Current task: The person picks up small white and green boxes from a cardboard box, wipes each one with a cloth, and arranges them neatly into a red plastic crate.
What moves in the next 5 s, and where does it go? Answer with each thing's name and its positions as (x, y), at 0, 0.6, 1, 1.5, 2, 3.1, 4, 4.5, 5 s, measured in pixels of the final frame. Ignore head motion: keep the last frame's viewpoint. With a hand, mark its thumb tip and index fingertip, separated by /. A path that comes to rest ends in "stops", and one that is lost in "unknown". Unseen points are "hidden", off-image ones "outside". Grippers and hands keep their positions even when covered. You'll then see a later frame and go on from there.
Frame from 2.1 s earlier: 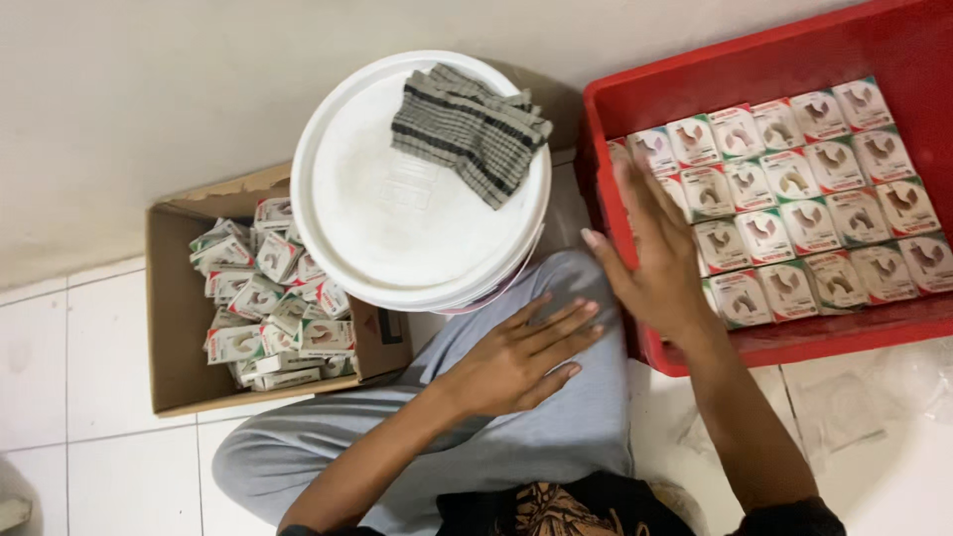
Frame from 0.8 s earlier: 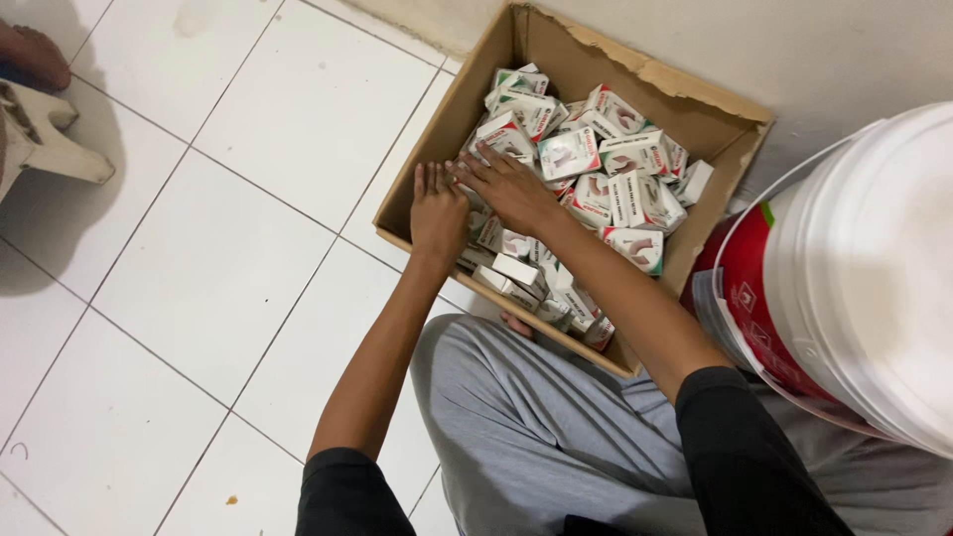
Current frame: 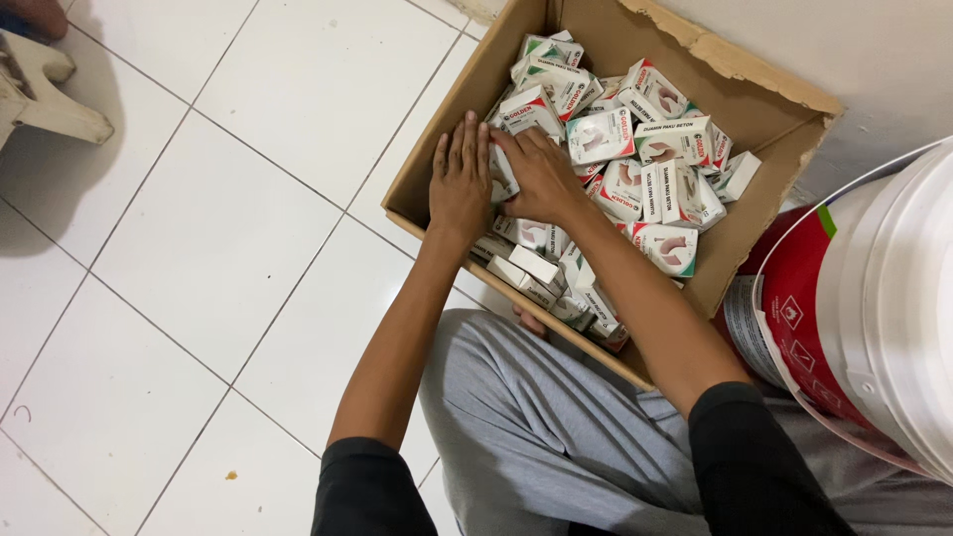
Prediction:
small white and green cable clip box: (502, 168) (667, 214) outside outside outside outside outside outside outside
left hand: (479, 207)/(484, 126) (637, 285)/(661, 112) (937, 410)/outside outside outside outside outside outside outside
right hand: (508, 205)/(493, 133) (630, 266)/(744, 149) outside outside outside outside outside outside outside

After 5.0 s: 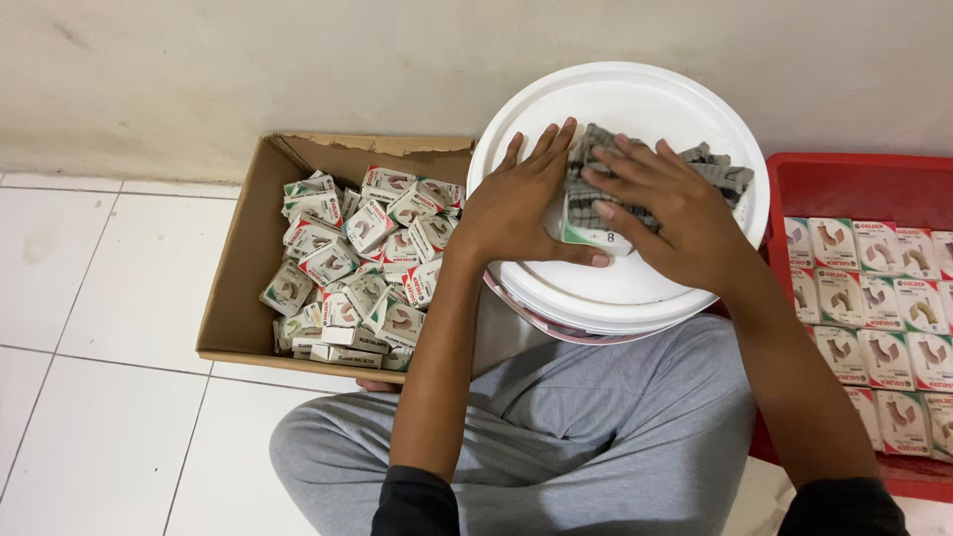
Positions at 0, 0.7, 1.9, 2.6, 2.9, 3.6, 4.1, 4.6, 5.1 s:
grey striped cloth: (646, 176) (657, 173) (702, 151) (702, 151) (702, 151) (702, 151) (688, 150) (645, 195) (639, 205)
small white and green cable clip box: (597, 214) (596, 215) (602, 209) (589, 175) (583, 198) (584, 200) (583, 201) (590, 209) (588, 212)
left hand: (602, 271)/(585, 139) (605, 274)/(581, 143) (591, 287)/(586, 150) (548, 231)/(593, 110) (577, 157)/(585, 162) (577, 222)/(544, 181) (583, 278)/(555, 148) (600, 266)/(575, 146) (596, 265)/(573, 151)
right hand: (598, 213)/(582, 185) (607, 200)/(594, 167) (606, 267)/(617, 138) (615, 226)/(631, 117) (631, 177)/(624, 152) (609, 211)/(614, 182) (641, 179)/(628, 153) (616, 215)/(608, 190) (587, 246)/(574, 216)

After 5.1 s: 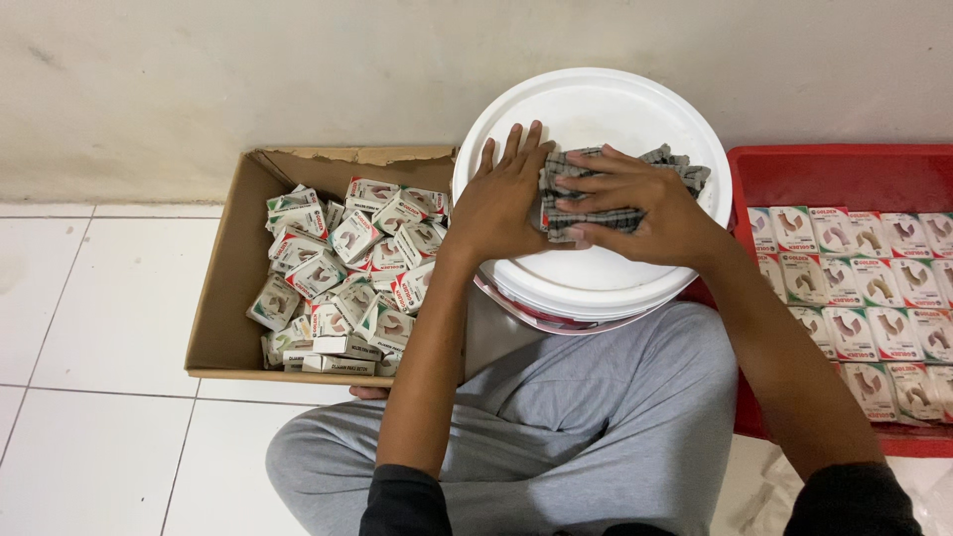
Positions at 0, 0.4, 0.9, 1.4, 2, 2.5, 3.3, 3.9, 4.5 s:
grey striped cloth: (618, 191) (623, 181) (621, 172) (628, 163) (627, 172) (633, 161) (623, 178) (628, 170) (632, 170)
right hand: (572, 234)/(558, 206) (565, 215)/(553, 195) (563, 201)/(551, 178) (576, 184)/(566, 155) (576, 187)/(564, 172) (587, 174)/(572, 142) (569, 208)/(554, 180) (575, 199)/(561, 167) (574, 201)/(564, 169)

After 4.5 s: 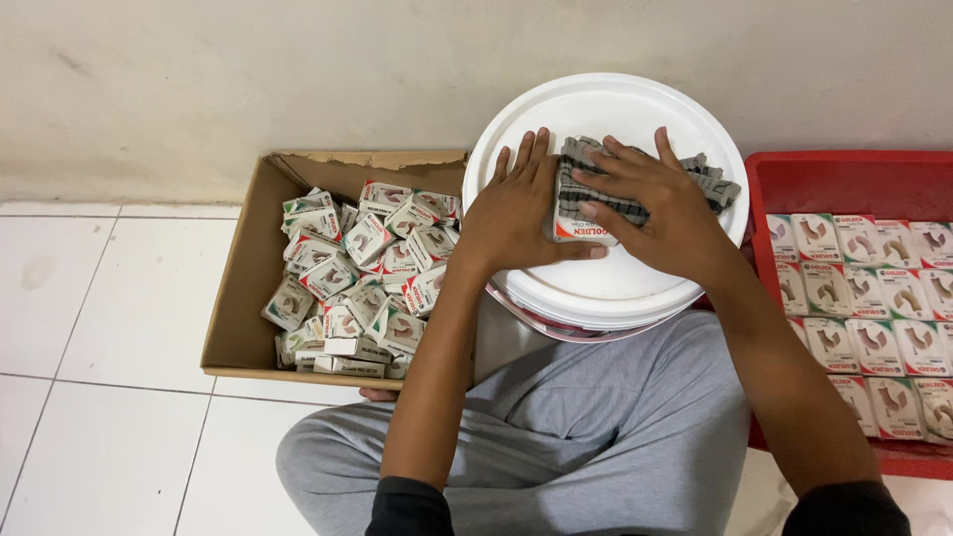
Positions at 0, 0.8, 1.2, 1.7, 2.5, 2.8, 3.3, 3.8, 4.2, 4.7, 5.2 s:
grey striped cloth: (640, 182) (625, 203) (636, 182) (635, 177) (622, 201) (631, 188) (625, 202) (630, 179) (621, 194) (625, 198) (628, 182)
left hand: (600, 264)/(561, 163) (591, 272)/(555, 147) (606, 266)/(554, 140) (603, 263)/(551, 140) (564, 250)/(549, 137) (599, 264)/(552, 143) (577, 258)/(550, 144) (603, 261)/(552, 146) (589, 257)/(554, 144) (587, 261)/(553, 144) (600, 260)/(552, 144)
right hand: (583, 211)/(572, 179) (577, 249)/(566, 225) (583, 209)/(569, 170) (582, 208)/(573, 163) (569, 256)/(557, 216) (577, 213)/(565, 189) (572, 250)/(564, 226) (577, 210)/(566, 173) (573, 236)/(566, 212) (573, 246)/(563, 218) (574, 219)/(563, 184)

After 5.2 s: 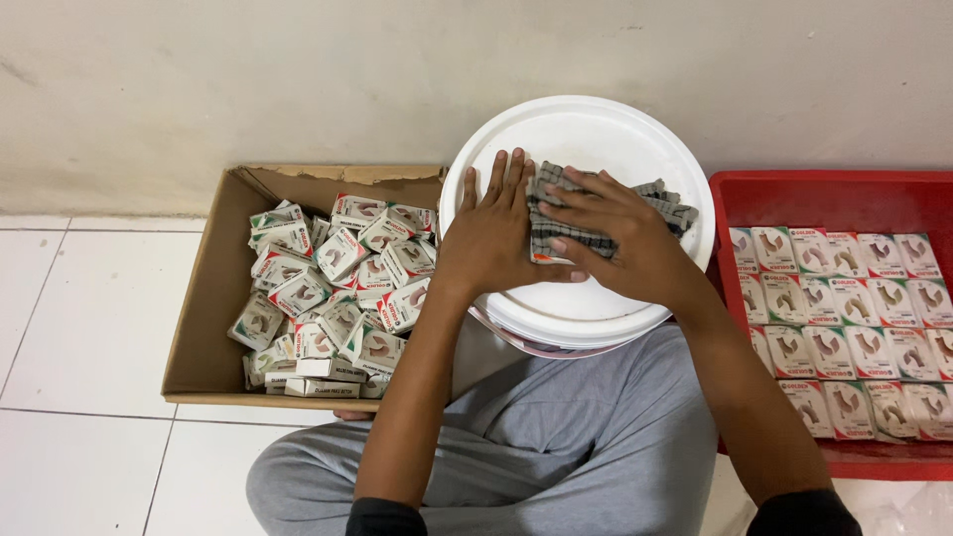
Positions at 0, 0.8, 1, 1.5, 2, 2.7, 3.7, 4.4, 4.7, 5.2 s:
grey striped cloth: (605, 210) (601, 228) (605, 216) (603, 229) (604, 223) (601, 228) (618, 199) (617, 203) (603, 228) (603, 229)
left hand: (579, 284)/(529, 168) (562, 284)/(530, 166) (580, 285)/(533, 167) (566, 284)/(533, 169) (569, 284)/(531, 168) (566, 283)/(533, 164) (583, 287)/(535, 168) (584, 285)/(534, 167) (556, 281)/(533, 163) (552, 279)/(531, 164)
right hand: (553, 245)/(542, 210) (555, 269)/(544, 244) (556, 246)/(544, 214) (558, 272)/(550, 252) (553, 266)/(542, 238) (554, 272)/(544, 249) (564, 223)/(554, 182) (562, 228)/(552, 191) (557, 268)/(549, 251) (560, 265)/(552, 250)

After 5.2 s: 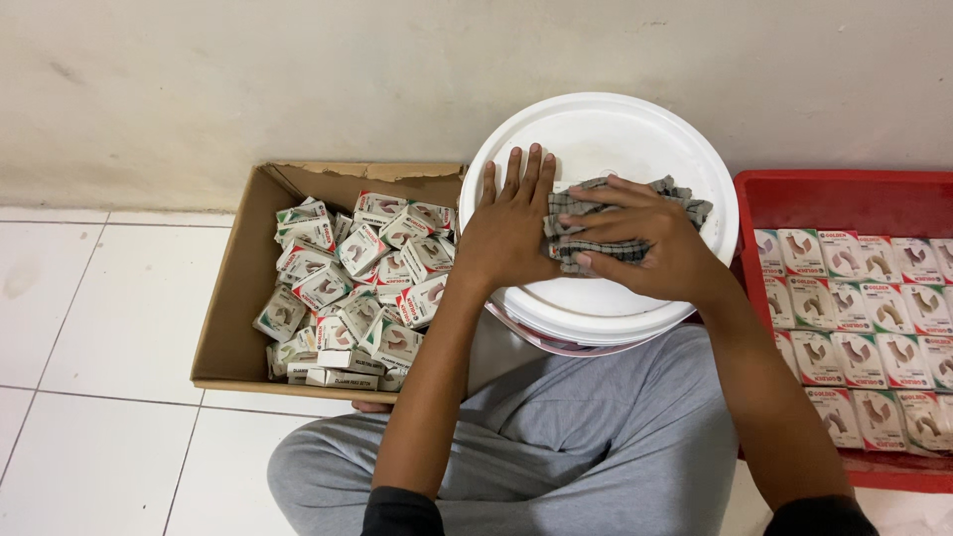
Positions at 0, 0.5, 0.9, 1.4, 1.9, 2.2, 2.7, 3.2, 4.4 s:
grey striped cloth: (621, 222) (622, 215) (632, 195) (626, 200) (620, 222) (634, 197) (629, 201) (621, 218) (638, 199)
left hand: (569, 273)/(550, 158) (591, 281)/(553, 160) (596, 280)/(553, 160) (600, 278)/(554, 160) (584, 277)/(553, 157) (598, 281)/(553, 160) (600, 280)/(553, 160) (583, 280)/(552, 159) (597, 282)/(554, 162)
right hand: (577, 257)/(569, 242) (571, 250)/(558, 225) (585, 214)/(569, 178) (573, 235)/(561, 199) (574, 262)/(561, 239) (581, 218)/(573, 181) (577, 228)/(568, 198) (571, 247)/(559, 227) (584, 226)/(576, 192)

